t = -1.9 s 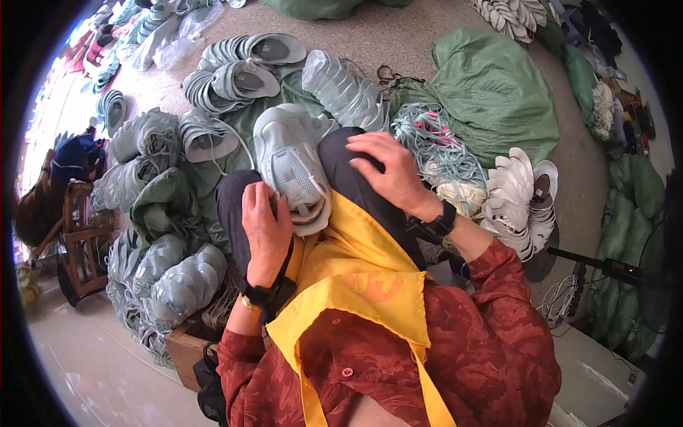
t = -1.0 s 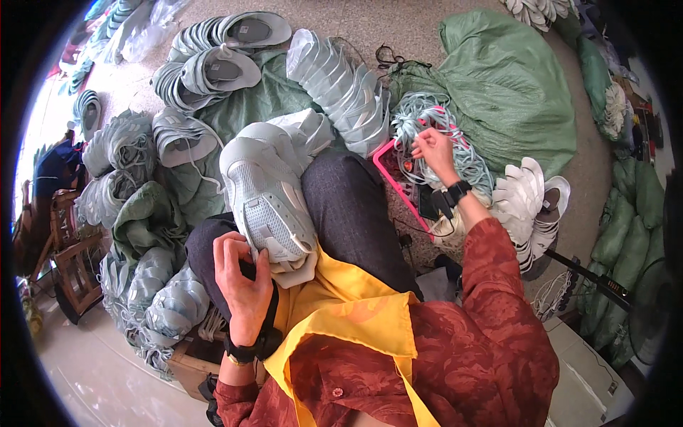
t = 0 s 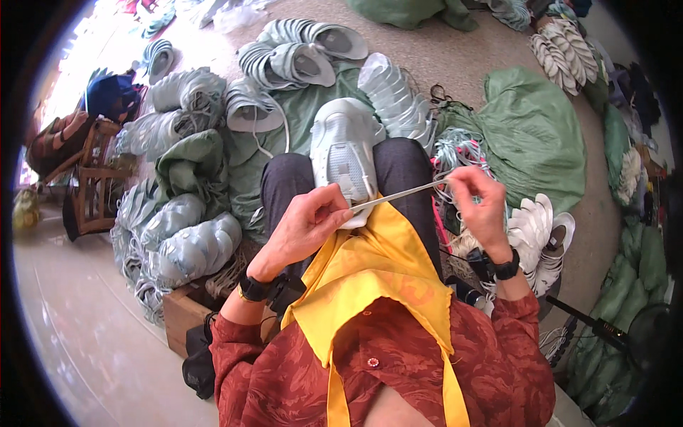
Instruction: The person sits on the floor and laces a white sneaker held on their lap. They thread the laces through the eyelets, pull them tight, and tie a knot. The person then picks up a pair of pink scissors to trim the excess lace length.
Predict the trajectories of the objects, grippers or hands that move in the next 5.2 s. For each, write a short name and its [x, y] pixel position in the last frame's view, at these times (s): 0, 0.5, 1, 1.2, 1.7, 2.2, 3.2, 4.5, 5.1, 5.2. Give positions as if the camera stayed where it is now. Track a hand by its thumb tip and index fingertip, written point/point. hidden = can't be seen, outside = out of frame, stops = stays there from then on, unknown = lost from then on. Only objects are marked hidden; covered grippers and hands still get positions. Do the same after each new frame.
pale blue shoelace: [403, 193] [412, 193] [358, 209] [355, 207] [361, 156] [357, 149] [350, 147] [341, 148] stops
left hand: [348, 214]/[339, 217] [350, 207]/[343, 207] [351, 208]/[345, 206] [353, 206]/[345, 205] [334, 160]/[323, 154] [341, 152]/[330, 146] [343, 150]/[330, 146] [335, 151]/[329, 145] [332, 143]/[330, 140] [317, 144]/[316, 141]
right hand: [449, 180]/[450, 180] [467, 178]/[469, 175] [370, 210]/[362, 203] [361, 207]/[357, 203] [367, 158]/[371, 158] [368, 150]/[371, 148] [360, 146]/[365, 144] [348, 146]/[353, 142] [356, 145]/[360, 140] [364, 145]/[367, 139]

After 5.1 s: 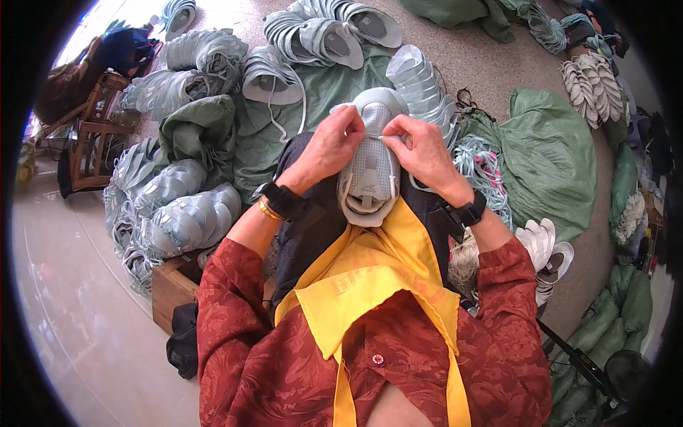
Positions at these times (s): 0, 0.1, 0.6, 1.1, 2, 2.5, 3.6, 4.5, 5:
left hand: [360, 132]/[358, 129] [344, 130]/[343, 127] [301, 144]/[299, 138] [299, 138]/[297, 130] [166, 142]/[165, 143] [102, 184]/[102, 187] [96, 196]/[96, 198] [339, 162]/[336, 162] [348, 173]/[347, 169]
right hand: [386, 140]/[391, 135] [395, 142]/[399, 136] [405, 154]/[406, 148] [412, 155]/[415, 147] [470, 165]/[466, 159] [526, 190]/[525, 185] [559, 223]/[556, 220] [407, 178]/[398, 168] [407, 167]/[400, 159]

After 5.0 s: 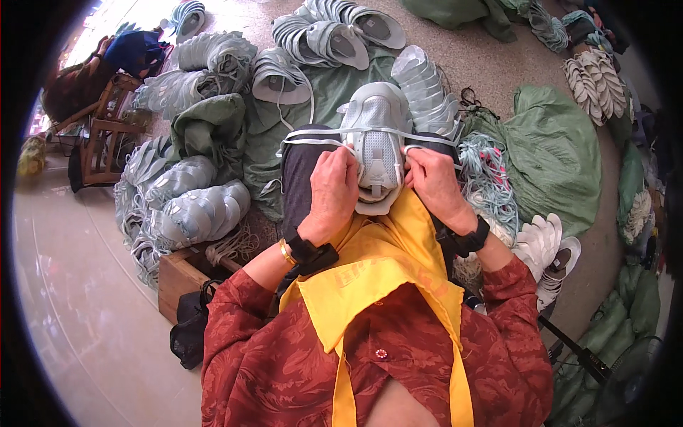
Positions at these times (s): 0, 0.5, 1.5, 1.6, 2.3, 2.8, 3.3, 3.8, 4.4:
left hand: [352, 162]/[351, 159] [354, 131]/[351, 129] [357, 123]/[352, 125] [358, 124]/[352, 126] [359, 130]/[354, 126] [358, 129]/[352, 124] [384, 140]/[356, 126] [384, 140]/[360, 125] [383, 142]/[362, 120]
right hand: [410, 157]/[403, 150] [404, 125]/[399, 117] [394, 129]/[396, 125] [394, 130]/[396, 126] [393, 129]/[397, 126] [393, 127]/[399, 126] [397, 145]/[398, 126] [400, 140]/[400, 135] [398, 139]/[398, 136]

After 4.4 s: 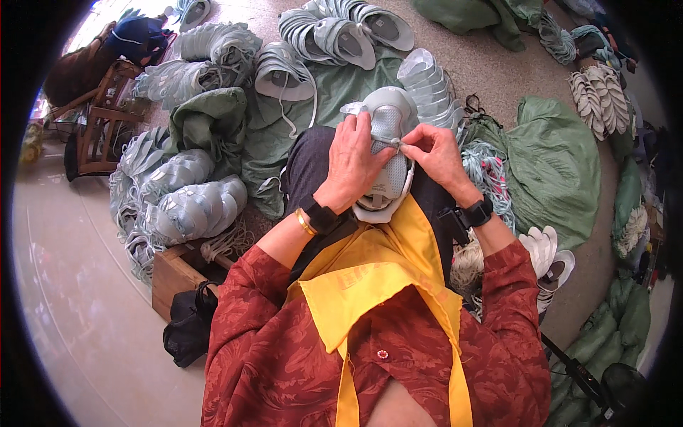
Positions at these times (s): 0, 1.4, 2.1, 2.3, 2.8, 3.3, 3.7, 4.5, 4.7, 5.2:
pale blue shoelace: [390, 142] [374, 143] [373, 140] [372, 140] [380, 150] [428, 173] [409, 152] [409, 150] [406, 152] [394, 145]
left hand: [388, 148]/[368, 125] [366, 148]/[365, 131] [362, 145]/[366, 135] [361, 146]/[362, 138] [360, 139]/[353, 134] [411, 171]/[412, 165] [400, 141]/[398, 142] [405, 143]/[405, 141] [403, 149]/[402, 146] [391, 155]/[385, 124]
right hand: [403, 146]/[404, 143] [380, 153]/[381, 146] [375, 143]/[379, 140] [375, 143]/[380, 140] [397, 165]/[406, 165] [444, 179]/[449, 183] [441, 131]/[437, 123] [413, 140]/[410, 129] [408, 139]/[409, 135] [412, 112]/[416, 116]

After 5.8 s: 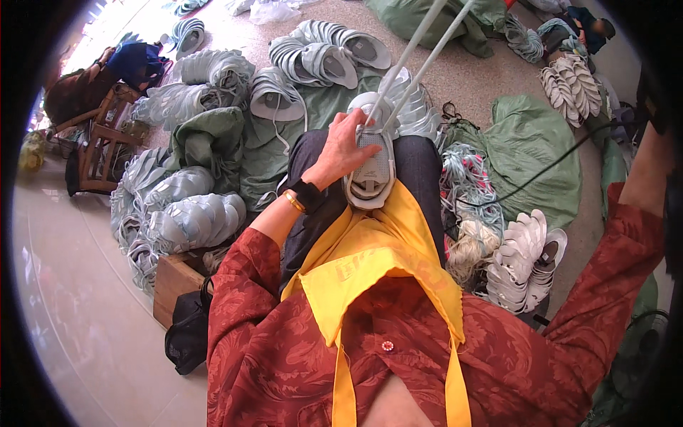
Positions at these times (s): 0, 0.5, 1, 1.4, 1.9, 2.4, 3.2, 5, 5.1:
pale blue shoelace: [399, 83] [410, 90] [361, 148] [360, 145] [373, 139] stops
left hand: [376, 149]/[371, 123] [390, 148]/[378, 132] [297, 174]/[284, 169] [276, 155]/[268, 151] [357, 134]/[351, 131] [352, 134]/[355, 125] [357, 132]/[364, 121] [353, 145]/[350, 136] [353, 148]/[349, 139]

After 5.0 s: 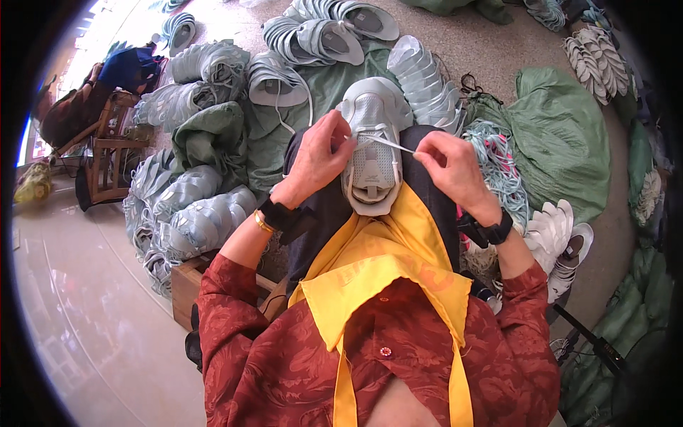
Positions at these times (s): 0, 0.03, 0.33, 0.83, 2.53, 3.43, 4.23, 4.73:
left hand: [350, 142]/[345, 133] [351, 145]/[345, 136] [355, 148]/[345, 144] [355, 149]/[345, 148] [326, 156]/[316, 152] [180, 178]/[176, 181] [130, 208]/[129, 212] [117, 159]/[116, 160]
right hand: [420, 150]/[428, 149] [418, 154]/[426, 152] [401, 154]/[407, 148] [380, 143]/[386, 140] [420, 154]/[420, 151] [545, 180]/[545, 177] [563, 196]/[563, 191] [568, 166]/[564, 166]

